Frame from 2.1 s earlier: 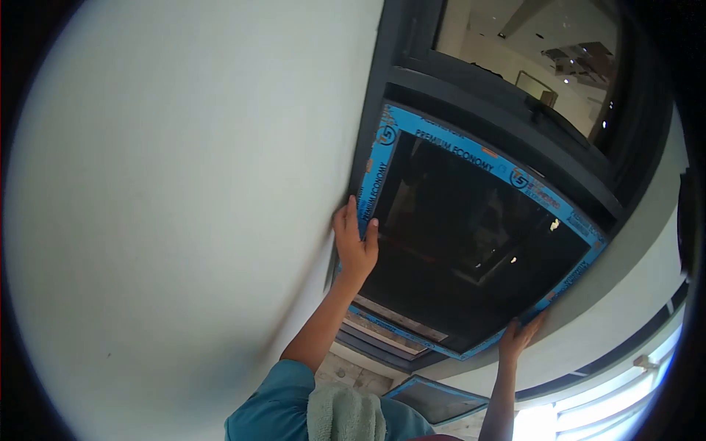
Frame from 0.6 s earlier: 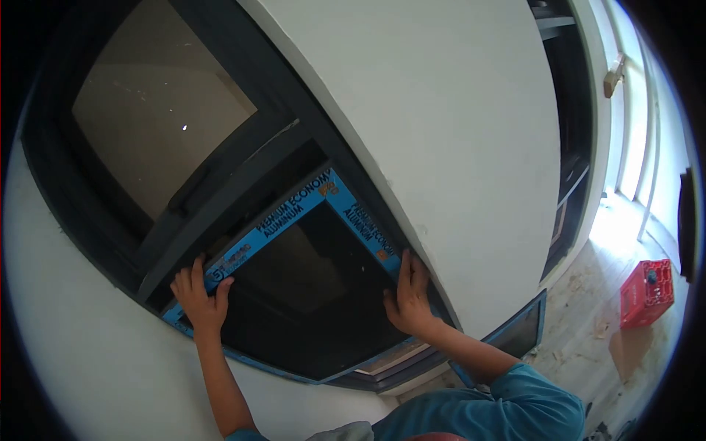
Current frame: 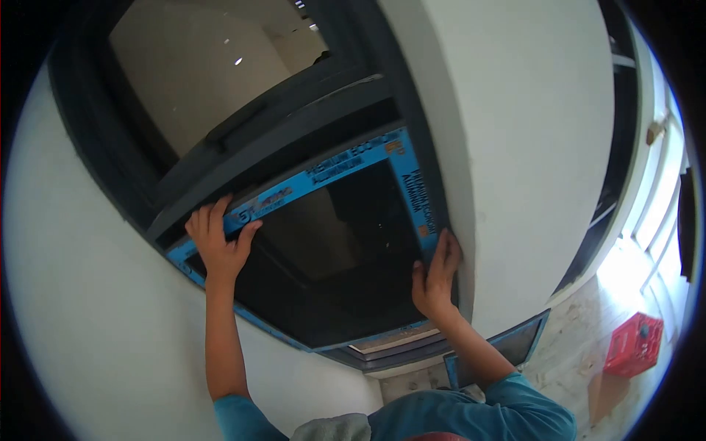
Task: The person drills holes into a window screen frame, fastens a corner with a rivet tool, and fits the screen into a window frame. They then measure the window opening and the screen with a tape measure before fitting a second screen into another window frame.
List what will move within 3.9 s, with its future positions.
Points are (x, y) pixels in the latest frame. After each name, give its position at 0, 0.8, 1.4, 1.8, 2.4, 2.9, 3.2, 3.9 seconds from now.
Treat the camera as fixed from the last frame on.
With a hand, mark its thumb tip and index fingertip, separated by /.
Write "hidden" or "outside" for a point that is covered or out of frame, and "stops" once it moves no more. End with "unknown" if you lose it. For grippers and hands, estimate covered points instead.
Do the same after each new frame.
window screen with blue-taped frame: (325, 251) (279, 268) (275, 276) (278, 275) (280, 266) (315, 245) (325, 241) (324, 238)
left hand: (260, 222)/(229, 197) (203, 274)/(182, 273) (207, 285)/(182, 281) (208, 285)/(185, 280) (210, 280)/(190, 277) (213, 277)/(195, 273) stops
right hand: (423, 264)/(447, 233) (411, 255)/(431, 232) (415, 252)/(433, 231) (414, 257)/(435, 235) (420, 252)/(437, 231) (412, 258)/(437, 229) (416, 258)/(442, 230) (401, 262)/(441, 226)

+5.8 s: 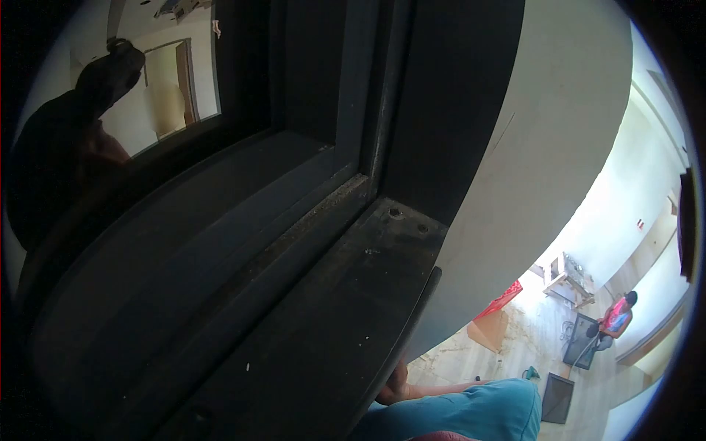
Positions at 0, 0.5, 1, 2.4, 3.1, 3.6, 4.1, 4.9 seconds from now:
window screen with blue-taped frame: hidden hidden hidden (423, 438) (416, 408) (401, 397) (420, 418) (383, 403)

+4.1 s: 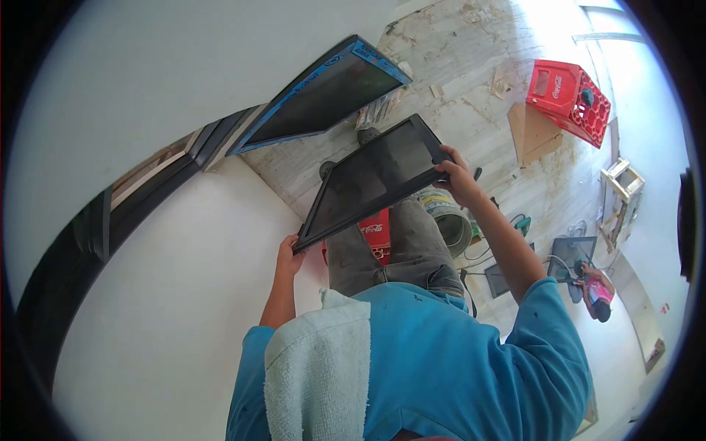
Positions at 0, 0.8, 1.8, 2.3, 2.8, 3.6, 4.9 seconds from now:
window screen with blue-taped frame: (370, 179) (334, 129) (331, 107) stops
tape measure with yellow blade: (587, 97) (587, 97) (587, 97) (587, 97) (587, 97) (548, 140) (444, 344)
left hand: (295, 237)/(300, 231) (259, 186)/(265, 185) (317, 219)/(317, 217) (306, 166)/(304, 165) (443, 170)/(434, 171) (549, 148)/(540, 145) (120, 314)/(118, 311)
right hand: (441, 165)/(440, 149) (388, 96)/(401, 88) (439, 263)/(434, 258) (493, 233)/(493, 231) (583, 104)/(587, 110) (564, 142)/(553, 138) (481, 239)/(484, 232)

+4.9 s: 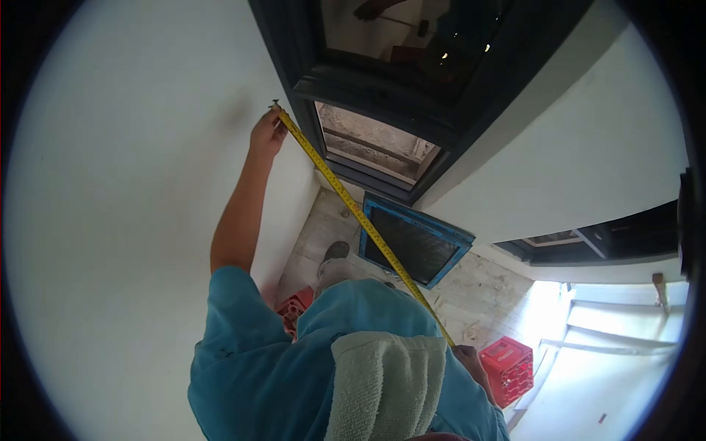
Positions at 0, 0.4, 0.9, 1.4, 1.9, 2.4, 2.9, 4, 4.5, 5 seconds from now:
tape measure with yellow blade: (455, 351) (404, 301) (404, 277) (417, 287) (402, 290) (411, 293) (584, 304) (518, 341) (405, 401) (427, 413)
left hand: (276, 109)/(278, 107) (295, 92)/(299, 92) (291, 89)/(298, 89) (289, 87)/(296, 88) (289, 86)/(296, 87) (284, 73)/(293, 74) outside outside (397, 195)/(398, 203) (436, 242)/(441, 230)
right hand: (454, 349)/(452, 352) (421, 290)/(410, 295) (422, 253)/(411, 257) (445, 254)/(437, 269) (439, 252)/(434, 271) (443, 257)/(440, 272) (641, 250)/(640, 249) (532, 305)/(519, 298) (403, 384)/(392, 383) (436, 395)/(425, 397)

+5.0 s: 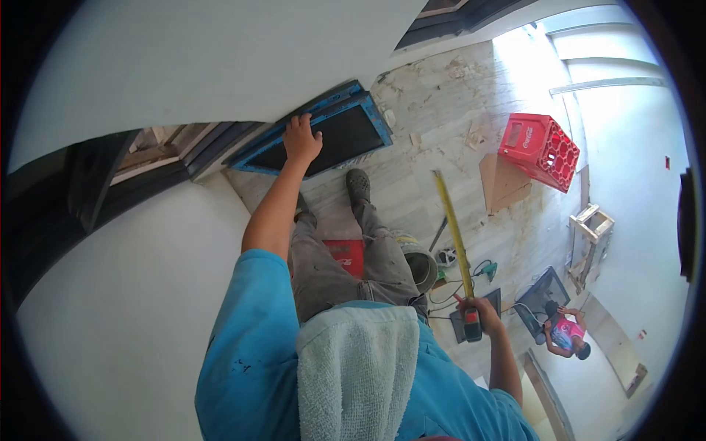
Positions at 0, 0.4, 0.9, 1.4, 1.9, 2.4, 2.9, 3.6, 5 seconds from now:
window screen with blue-taped frame: (329, 138) (322, 154) (323, 156) (341, 150) (343, 147) (342, 148) (356, 210) (348, 218) (351, 217)
tape measure with yellow blade: (472, 324) (405, 217) (367, 181) (446, 154) (446, 149) (447, 148) (435, 264) (418, 247) (409, 251)
left hand: (321, 133)/(310, 117) (340, 140)/(329, 128) (340, 143)/(331, 130) (345, 150)/(338, 134) (349, 150)/(342, 132) (349, 148)/(342, 131) (333, 231)/(329, 224) (277, 260)/(277, 259) (284, 259)/(284, 258)
right hand: (469, 299)/(459, 306) (385, 203)/(395, 203) (343, 165)/(353, 164) (422, 134)/(433, 137) (426, 130)/(436, 131) (426, 132)/(436, 133) (413, 250)/(413, 255) (392, 243)/(400, 248) (384, 251)/(388, 252)

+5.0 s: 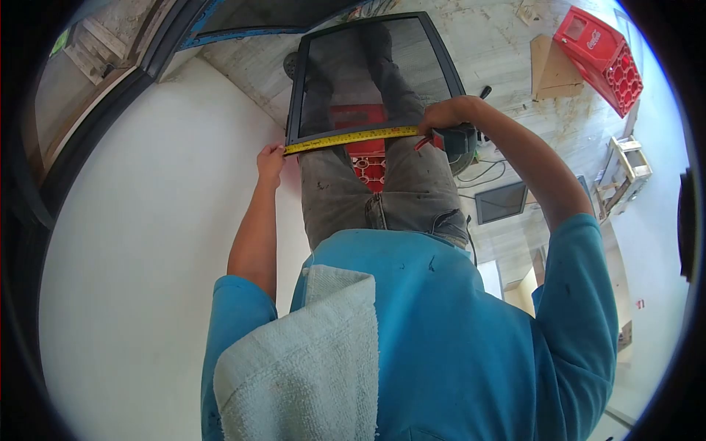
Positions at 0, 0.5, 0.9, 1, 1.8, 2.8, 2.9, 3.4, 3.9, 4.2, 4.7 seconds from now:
window screen with blue-taped frame: (370, 79) (375, 83) (382, 84) (383, 84) (371, 89) stops
tape measure with yellow blade: (456, 139) (459, 136) (510, 131) (510, 134) (484, 148) (488, 139) (488, 139) (489, 139) (491, 138) stops
right hand: (424, 139)/(428, 138) (427, 123)/(440, 124) (486, 118)/(489, 117) (488, 121)/(489, 120) (469, 138)/(467, 143) (470, 134)/(469, 145) stops

